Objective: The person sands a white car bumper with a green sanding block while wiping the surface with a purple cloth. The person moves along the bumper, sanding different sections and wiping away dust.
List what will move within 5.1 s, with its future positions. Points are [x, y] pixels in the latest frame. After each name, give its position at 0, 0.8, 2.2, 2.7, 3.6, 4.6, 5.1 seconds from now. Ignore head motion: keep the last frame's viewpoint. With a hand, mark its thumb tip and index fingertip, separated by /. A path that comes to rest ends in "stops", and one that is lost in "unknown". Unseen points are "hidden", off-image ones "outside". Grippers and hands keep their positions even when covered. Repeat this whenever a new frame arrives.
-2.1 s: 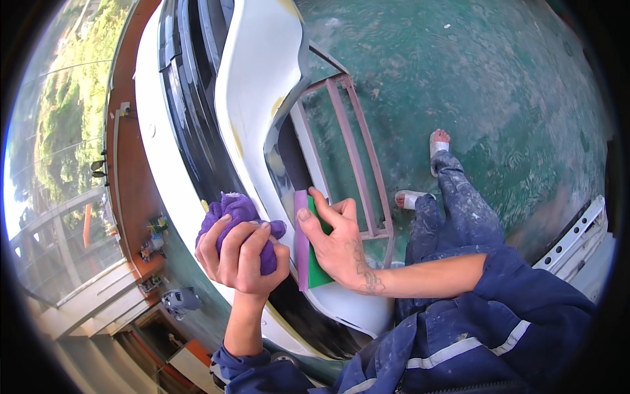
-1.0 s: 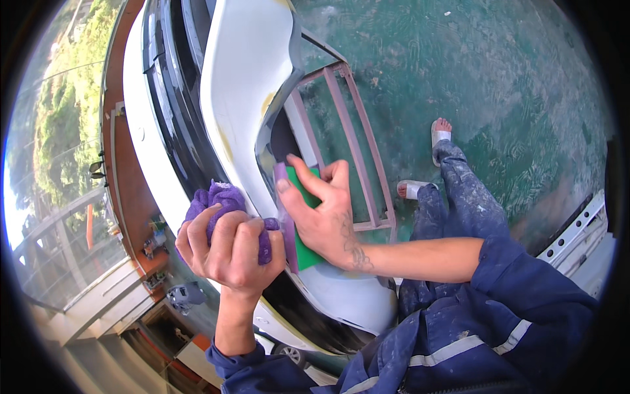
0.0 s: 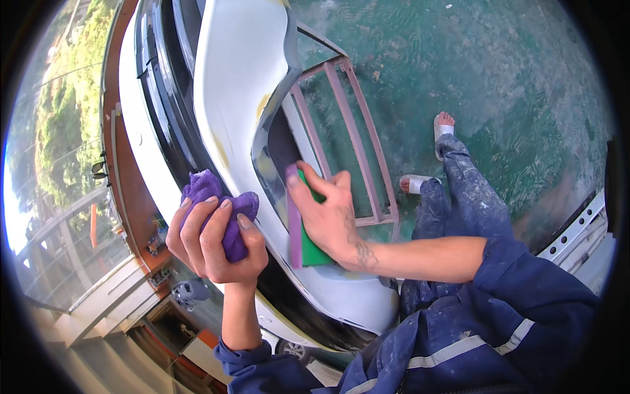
green sanding block with purple sandpaper: [306, 218] [297, 197] [294, 206] [283, 182] [291, 186] [280, 162] [299, 89]
purple cloth: [219, 211] [219, 206] [218, 201] [205, 186] [207, 188] [212, 184] [198, 168]
left hand: [235, 218]/[224, 202] [235, 218]/[225, 203] [235, 212]/[232, 203] [222, 200]/[217, 189] [221, 203]/[214, 184] [240, 181]/[216, 174] [230, 163]/[222, 166]
right hand: [287, 181]/[300, 163] [285, 163]/[294, 157] [273, 205]/[283, 155] [263, 188]/[275, 141] [272, 186]/[282, 146] [266, 179]/[281, 135] [281, 112]/[293, 57]

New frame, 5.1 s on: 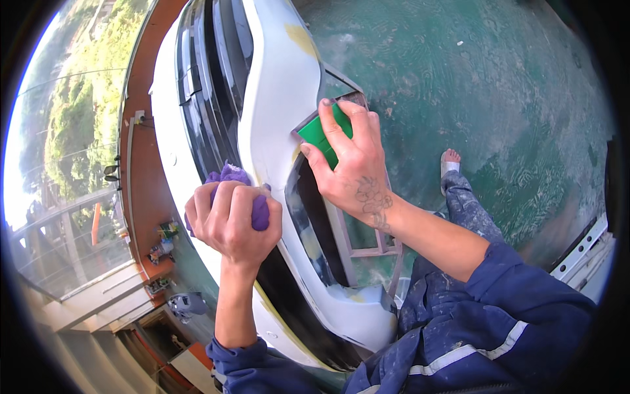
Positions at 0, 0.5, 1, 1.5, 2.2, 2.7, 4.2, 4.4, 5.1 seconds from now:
green sanding block with purple sandpaper: [324, 136] [320, 156] [330, 121] [328, 123] [321, 149] [321, 148] [326, 131] [328, 120] [317, 138]
purple cloth: [232, 195] [228, 181] [227, 179] [228, 177] [232, 174] [230, 176] [229, 173] stops
left hand: [260, 193]/[254, 196] [264, 164]/[252, 164] [264, 160]/[254, 164] [267, 159]/[257, 157] [266, 154]/[259, 154] [264, 153]/[257, 152] [260, 151]/[256, 154] stops
right hand: [307, 154]/[321, 108] [311, 173]/[314, 131] [312, 148]/[318, 108] [315, 146]/[318, 106] [313, 159]/[314, 120] [316, 158]/[316, 119] [314, 148]/[316, 110] [316, 146]/[317, 107] [313, 156]/[314, 118]

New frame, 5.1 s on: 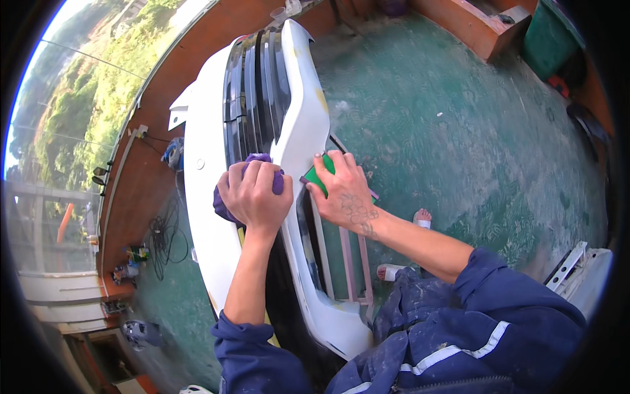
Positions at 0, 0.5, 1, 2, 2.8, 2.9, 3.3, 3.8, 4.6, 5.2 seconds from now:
green sanding block with purple sandpaper: [320, 174] [319, 173] [319, 174] [331, 164] [331, 152] [328, 168] [326, 169] [340, 142] [334, 158] [336, 142]
left hand: [279, 173]/[275, 173] [277, 175]/[274, 173] [276, 174]/[273, 173] [265, 188]/[265, 184] [250, 190]/[251, 182] [252, 189]/[253, 181] [249, 191]/[249, 183] [251, 195]/[249, 186] [248, 194]/[247, 187] [246, 193]/[245, 185]
right hand: [314, 187]/[320, 159] [314, 185]/[319, 156] [316, 182]/[321, 153] [314, 175]/[331, 146] [308, 173]/[325, 143] [309, 182]/[325, 152] [308, 181]/[324, 151] [320, 161]/[339, 132] [310, 175]/[329, 145] [313, 162]/[334, 134]

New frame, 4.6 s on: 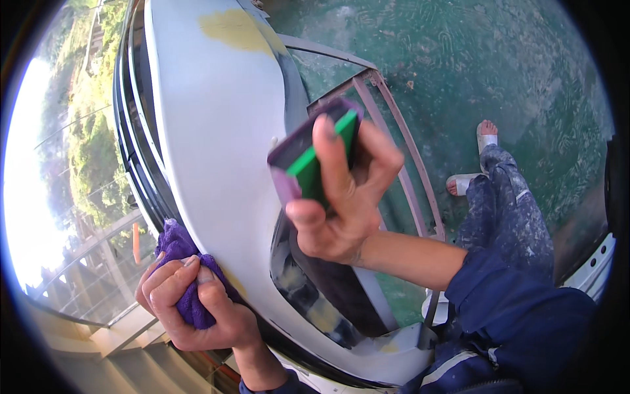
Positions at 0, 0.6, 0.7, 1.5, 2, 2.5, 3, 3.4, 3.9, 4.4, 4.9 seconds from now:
green sanding block with purple sandpaper: [315, 156] [302, 117] [313, 173] [307, 186] [315, 108] [307, 173] [273, 188] [266, 219] [276, 254] [294, 293] [271, 247]
purple cloth: [190, 272] [190, 269] [190, 268] [193, 269] [186, 267] [192, 259] [179, 226] [189, 237] [186, 235] [189, 238] [191, 240]
left hand: [200, 276]/[192, 266] [196, 273]/[190, 263] [198, 273]/[192, 262] [196, 275]/[190, 263] [193, 273]/[184, 260] [201, 263]/[192, 253] [197, 223]/[192, 215] [211, 239]/[200, 236] [199, 231]/[163, 210] [201, 242]/[168, 222] [208, 243]/[185, 225]
right hand: [272, 223]/[292, 127] [262, 197]/[291, 96] [270, 225]/[294, 133] [276, 223]/[301, 131] [267, 180]/[312, 66] [275, 215]/[309, 114] [265, 204]/[246, 135] [270, 257]/[244, 214] [268, 265]/[248, 222] [273, 300]/[264, 251] [262, 266]/[243, 221]

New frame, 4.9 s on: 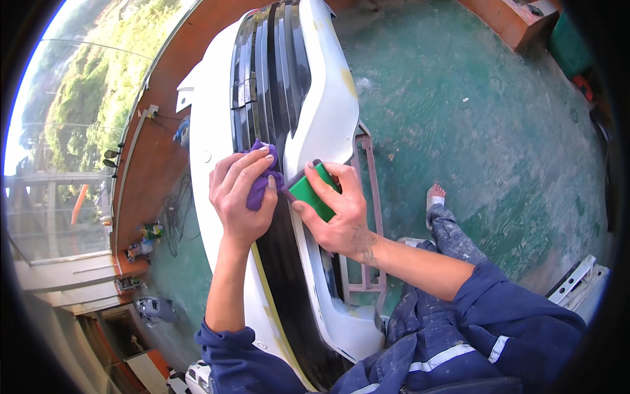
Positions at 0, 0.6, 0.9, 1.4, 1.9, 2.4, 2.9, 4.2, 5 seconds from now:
green sanding block with purple sandpaper: [315, 196] [325, 205] [327, 212] [317, 165] [325, 207] [313, 158] [318, 250] [303, 230] [303, 220]
purple cloth: [260, 175] [262, 180] [261, 182] [257, 175] [259, 180] [257, 174] [260, 173] [224, 209] [224, 209]
left hand: [268, 183]/[266, 162] [276, 196]/[277, 188] [275, 196]/[277, 187] [267, 189]/[267, 173] [266, 186]/[262, 167] [264, 185]/[259, 165] [272, 188]/[278, 176] [231, 210]/[209, 190] [231, 212]/[208, 195]
right hand: [298, 210]/[308, 173] [305, 212]/[316, 178] [306, 217]/[318, 181] [303, 191]/[315, 155] [306, 211]/[319, 176] [299, 176]/[313, 140] [302, 259]/[319, 213] [280, 235]/[299, 194] [281, 226]/[298, 185]

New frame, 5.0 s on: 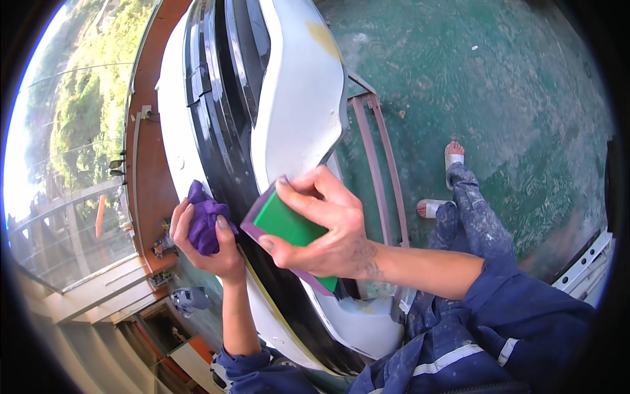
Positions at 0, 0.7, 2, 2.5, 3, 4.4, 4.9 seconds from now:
green sanding block with purple sandpaper: [288, 228] [292, 240] [287, 228] [302, 68] [289, 169] [481, 144] [402, 102]
purple cloth: [207, 219] [206, 221] [208, 221] [211, 215] [213, 214] [239, 120] [209, 170]
left hand: [216, 219]/[186, 207] [215, 219]/[187, 208] [216, 223]/[191, 212] [221, 215]/[196, 204] [226, 213]/[201, 202] [290, 118]/[287, 99] [211, 159]/[186, 146]
right hand: [263, 238]/[277, 184] [271, 251]/[282, 198] [262, 231]/[279, 177] [277, 91]/[296, 42] [277, 179]/[275, 129] [468, 131]/[473, 112] [399, 130]/[381, 77]

